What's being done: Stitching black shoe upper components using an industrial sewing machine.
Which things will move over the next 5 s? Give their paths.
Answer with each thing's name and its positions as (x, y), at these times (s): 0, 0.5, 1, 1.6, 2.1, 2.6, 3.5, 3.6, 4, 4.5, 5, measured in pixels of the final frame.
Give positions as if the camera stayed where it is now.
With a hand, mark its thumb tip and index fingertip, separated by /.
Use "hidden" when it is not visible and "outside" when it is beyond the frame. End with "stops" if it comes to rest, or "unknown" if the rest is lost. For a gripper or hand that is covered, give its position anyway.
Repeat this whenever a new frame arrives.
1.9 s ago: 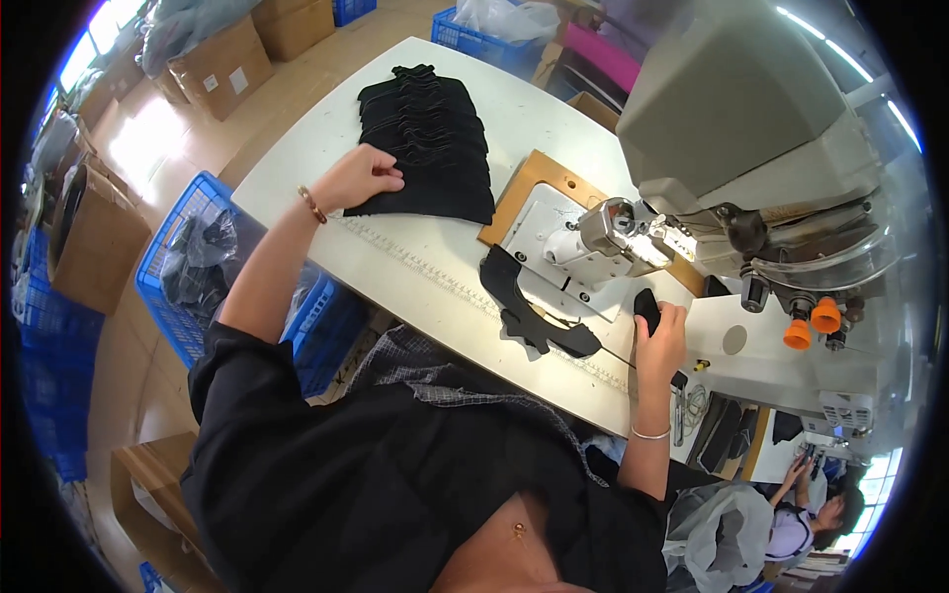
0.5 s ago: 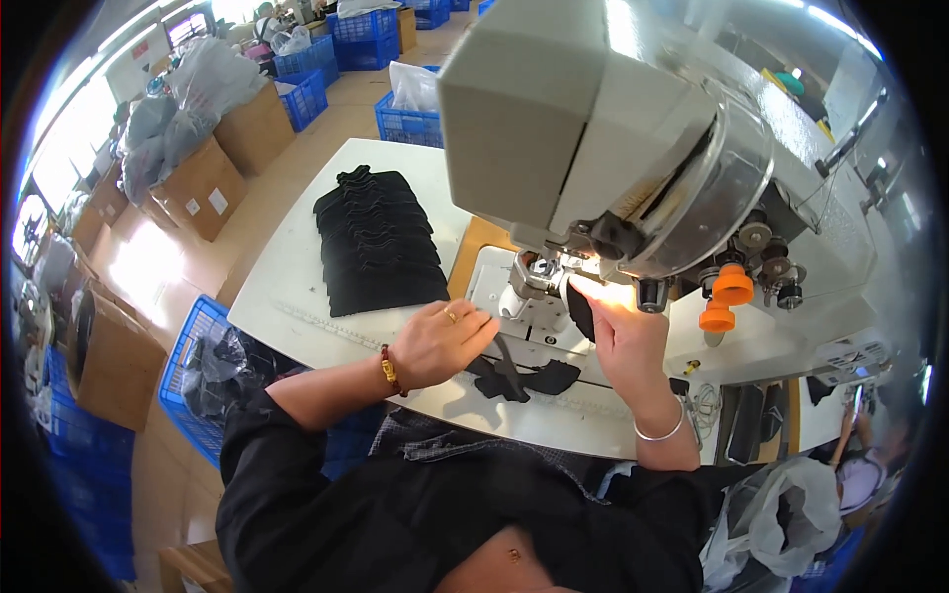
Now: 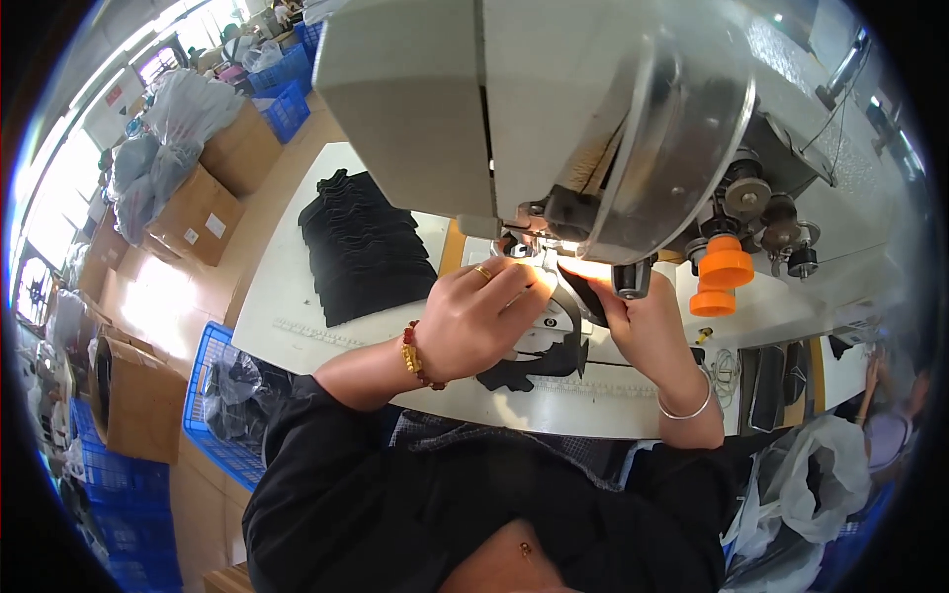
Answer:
curved black shoe upper overlay: (568, 314) (544, 308) (534, 305) (537, 304) (536, 303) (559, 316) (546, 318) (545, 318) (522, 329) (551, 337) (548, 332)
black shoe panel with pale backing: (584, 296) (576, 291) (571, 289) (572, 292) (572, 291) (574, 294) (569, 307) (566, 307) (556, 300) (569, 307) (565, 304)
left hand: (522, 307)/(537, 285) (514, 287)/(526, 279) (507, 278)/(519, 266) (508, 277)/(525, 262) (504, 280)/(523, 265) (526, 310)/(543, 291) (519, 297)/(529, 286) (515, 297)/(525, 285) (502, 293)/(520, 263) (509, 305)/(528, 286) (512, 289)/(522, 278)
right hand: (593, 286)/(586, 272) (603, 285)/(612, 289) (580, 285)/(588, 278) (583, 287)/(595, 252) (592, 294)/(593, 260) (610, 300)/(617, 298) (577, 308)/(568, 286) (575, 309)/(566, 284) (577, 309)/(566, 290) (586, 314)/(577, 300) (574, 312)/(560, 281)

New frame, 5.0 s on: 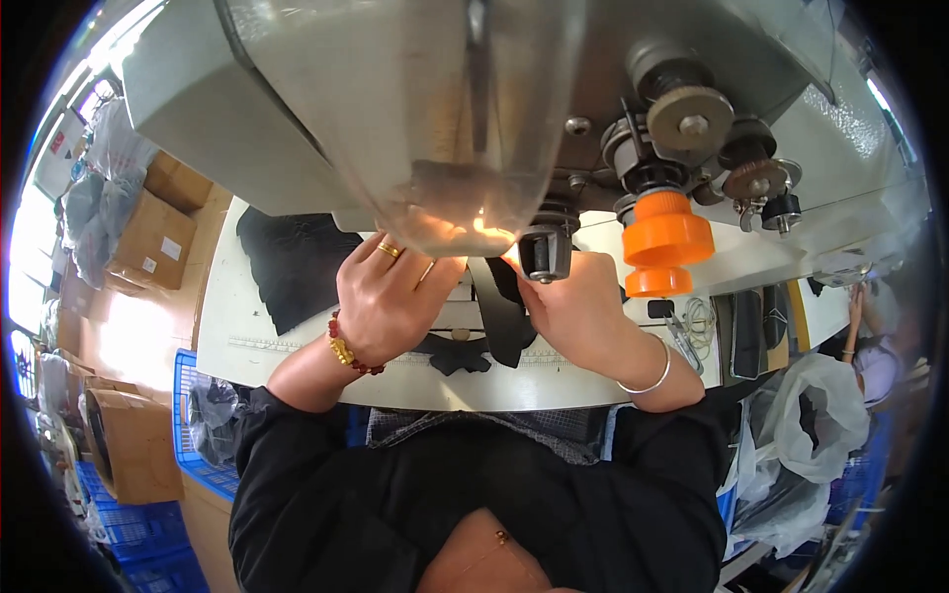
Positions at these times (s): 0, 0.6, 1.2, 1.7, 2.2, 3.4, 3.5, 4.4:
curved black shoe upper overlay: (498, 308) (478, 301) (495, 295) (474, 289) (474, 289) (486, 282) (484, 280) (490, 255)
left hand: (444, 272)/(451, 260) (435, 287)/(455, 267) (447, 292)/(460, 269) (442, 263)/(450, 250) (441, 289)/(456, 270) (458, 300)/(469, 274) (455, 295)/(462, 273) (457, 277)/(464, 263)
right hand: (520, 285)/(497, 254) (508, 298)/(486, 276) (529, 305)/(523, 288) (502, 288)/(498, 270) (516, 271)/(503, 260) (502, 275)/(508, 265) (512, 267)/(513, 257) (517, 267)/(509, 256)

